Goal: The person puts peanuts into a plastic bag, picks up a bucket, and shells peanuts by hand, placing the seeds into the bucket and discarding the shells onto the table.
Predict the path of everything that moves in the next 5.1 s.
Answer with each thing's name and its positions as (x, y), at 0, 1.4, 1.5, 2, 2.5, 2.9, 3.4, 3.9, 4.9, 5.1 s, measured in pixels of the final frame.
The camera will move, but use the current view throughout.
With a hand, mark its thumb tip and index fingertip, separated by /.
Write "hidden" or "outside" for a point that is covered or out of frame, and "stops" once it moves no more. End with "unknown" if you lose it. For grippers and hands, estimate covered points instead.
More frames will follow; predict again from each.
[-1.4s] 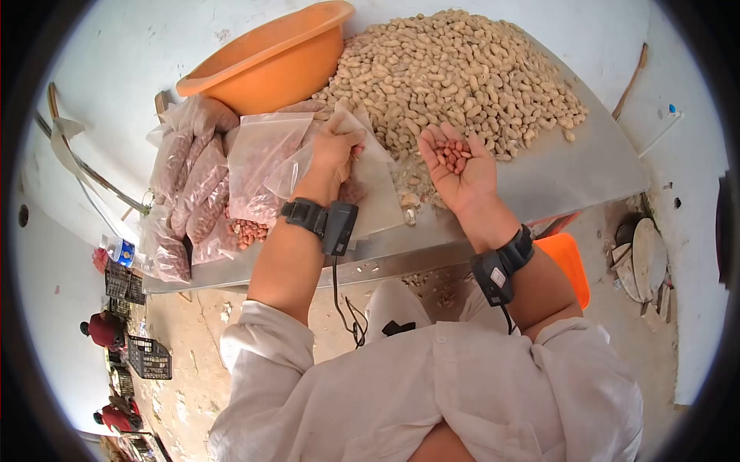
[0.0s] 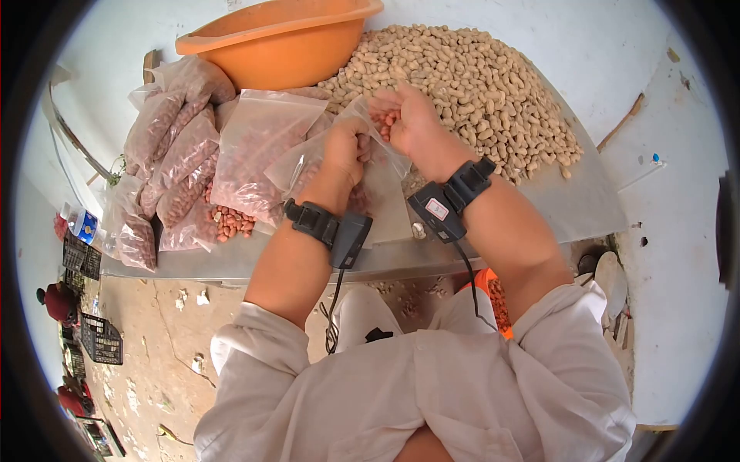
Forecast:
clear zip bag partly filled with peanut kernels: (327, 162) (330, 163) (332, 164) (344, 164) stops
bunch of empty peanut shells: hidden (421, 212) (416, 211) (421, 207) (443, 213) (439, 219) (431, 219) hidden hidden hidden
left hand: (365, 125)/(358, 131) (300, 113)/(303, 117) (300, 113)/(304, 117) (328, 113)/(326, 120) (339, 115)/(336, 125) (340, 117)/(336, 126) (341, 117)/(336, 127) (341, 117)/(337, 123) stops
right hand: (400, 82)/(376, 94) (409, 230)/(411, 184) (407, 226)/(406, 192) (418, 219)/(428, 208) (445, 190)/(454, 190) (436, 218)/(444, 213) (428, 222)/(428, 211) (504, 212)/(504, 206) (570, 286)/(574, 285) (608, 254)/(606, 247)

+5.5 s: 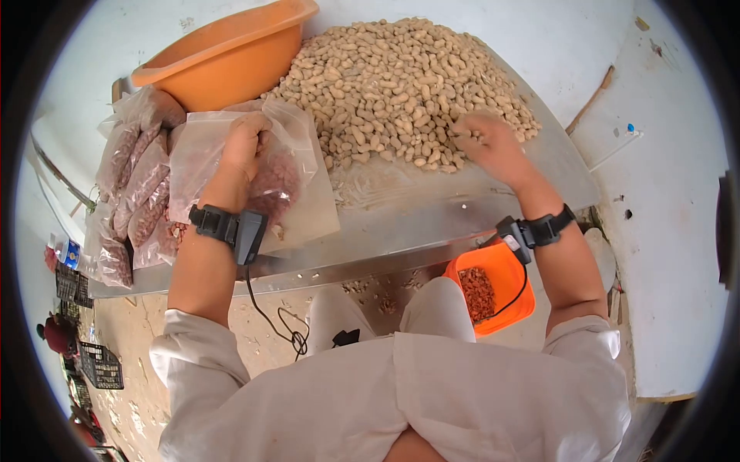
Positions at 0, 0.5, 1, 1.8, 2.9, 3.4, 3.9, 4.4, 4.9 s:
peanut pod: hidden hidden hidden (376, 146) (372, 113) (374, 109) (371, 107) (364, 115) (415, 118)
left hand: (269, 120)/(265, 131) (335, 75)/(342, 65) (347, 120)/(352, 111) (360, 138)/(363, 130) (373, 113)/(375, 113) (372, 112)/(378, 113) (363, 110)/(375, 111) (358, 112)/(371, 113) (347, 106)/(360, 104)
right hand: (461, 140)/(461, 129) (348, 141)/(341, 114) (385, 151)/(379, 115) (384, 144)/(384, 140) (378, 120)/(374, 121) (383, 112)/(376, 123) (382, 109)/(375, 112) (375, 120)/(371, 113) (401, 101)/(399, 106)

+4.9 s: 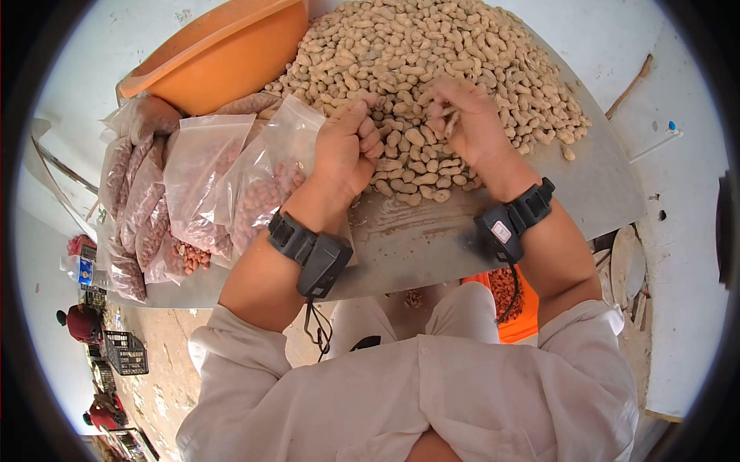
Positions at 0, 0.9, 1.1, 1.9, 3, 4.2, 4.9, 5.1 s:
peanut pod: hidden (399, 110) (398, 111) (407, 124) (402, 109) hidden hidden hidden
left hand: (359, 103)/(376, 99) (395, 113)/(403, 105) (396, 112)/(403, 107) (404, 117)/(415, 127) (386, 114)/(396, 122) (339, 96)/(356, 98) (388, 111)/(400, 114) (393, 113)/(399, 106)
right hand: (430, 96)/(428, 101) (411, 114)/(419, 113) (406, 115)/(418, 115) (405, 131)/(389, 120) (404, 122)/(395, 103) (412, 121)/(407, 115) (410, 111)/(399, 107) (406, 113)/(400, 109)

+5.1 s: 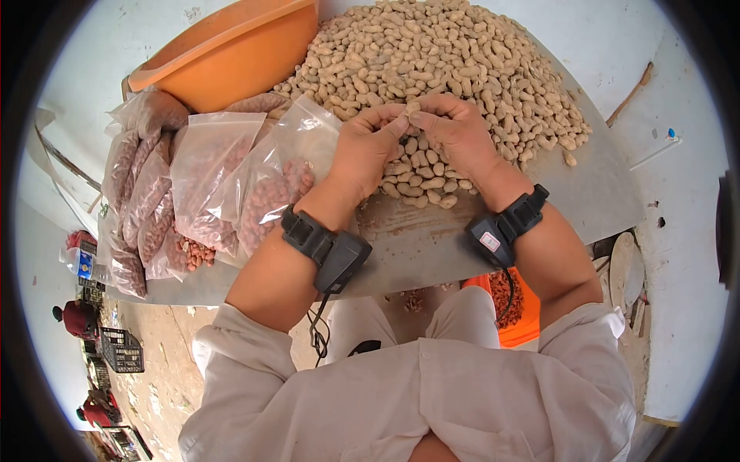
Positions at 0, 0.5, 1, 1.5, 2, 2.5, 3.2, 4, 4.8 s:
peanut pod: (412, 110) (411, 119) (410, 111) (405, 108) (396, 114) (435, 93) hidden hidden hidden
peanut pod: hidden hidden hidden hidden hidden hidden (396, 152) (413, 117) (413, 111)
left hand: (403, 116)/(409, 109) (409, 133)/(410, 128) (410, 121)/(412, 118) (399, 112)/(408, 114) (386, 113)/(393, 123) (372, 102)/(385, 104) (367, 101)/(378, 101) (411, 131)/(410, 119) (404, 118)/(410, 125)
right hand: (416, 116)/(410, 112) (417, 121)/(411, 120) (417, 116)/(410, 110) (418, 111)/(408, 107) (413, 125)/(405, 108) (436, 103)/(427, 92) (403, 170)/(406, 160) (418, 122)/(415, 120) (418, 116)/(409, 110)

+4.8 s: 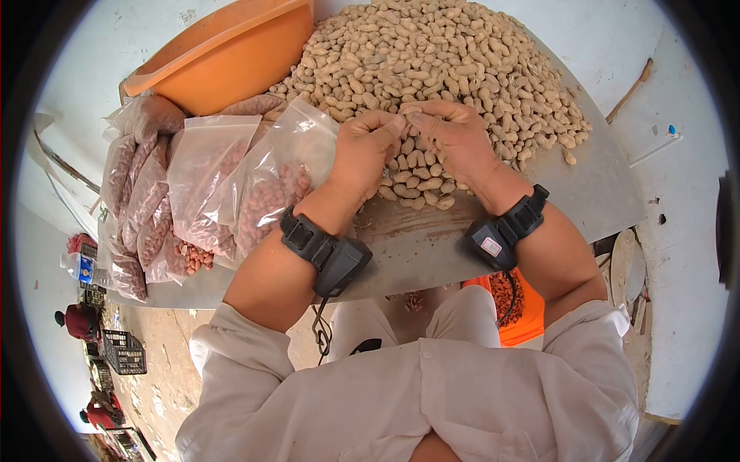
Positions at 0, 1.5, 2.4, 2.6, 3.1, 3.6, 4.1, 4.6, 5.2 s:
peanut pod: (408, 112) (404, 113) (418, 121) (418, 119) (415, 115) (395, 127) (420, 104) (484, 137) hidden
left hand: (400, 119)/(406, 125) (401, 118)/(401, 122) (390, 116)/(391, 124) (380, 108)/(380, 123) (388, 117)/(403, 133) (385, 116)/(399, 132) (387, 115)/(409, 131) (356, 97)/(364, 116) (351, 97)/(365, 114)
right hand: (413, 117)/(404, 111) (409, 122)/(405, 118) (420, 126)/(416, 124) (425, 125)/(416, 123) (422, 117)/(407, 112) (410, 132)/(396, 122) (426, 110)/(419, 106) (498, 143)/(478, 135) (576, 292)/(581, 284)

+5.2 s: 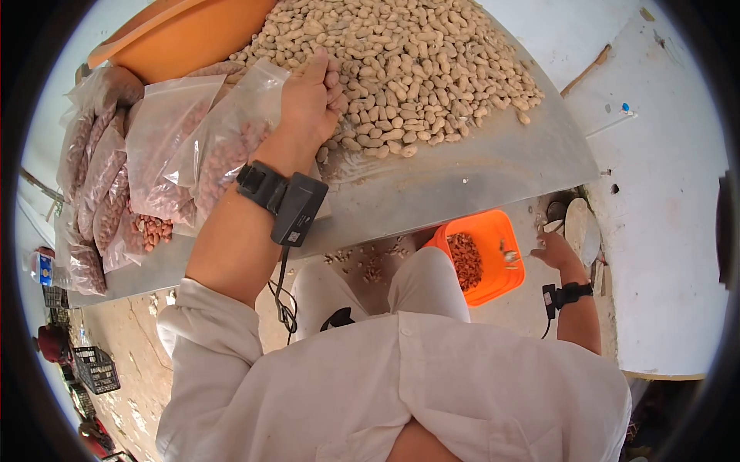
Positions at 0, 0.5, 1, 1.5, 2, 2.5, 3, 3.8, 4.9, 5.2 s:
peanut pod: hidden hidden (416, 113) (409, 58) (382, 62) (386, 68) (386, 69) (389, 68) (379, 67) (368, 71)
small handful of red peanut kernels: hidden (328, 84) (324, 87) (335, 83) (347, 79) (357, 82) (360, 84) hidden (363, 91) (356, 92)
left hand: (322, 51)/(334, 66) (325, 55)/(338, 67) (322, 59)/(332, 67) (360, 66)/(367, 62) (377, 71)/(377, 67) (387, 77)/(386, 66) (387, 76)/(391, 67) (393, 80)/(395, 78) (360, 64)/(373, 74) (352, 71)/(360, 82)
right hand: (538, 244)/(541, 236) (488, 142)/(478, 118) (432, 127)/(412, 110) (417, 63)/(404, 47) (388, 63)/(381, 54) (392, 69)/(387, 70) (392, 70)/(385, 72) (393, 77)/(385, 65) (388, 76)/(384, 60) (384, 85)/(378, 67)

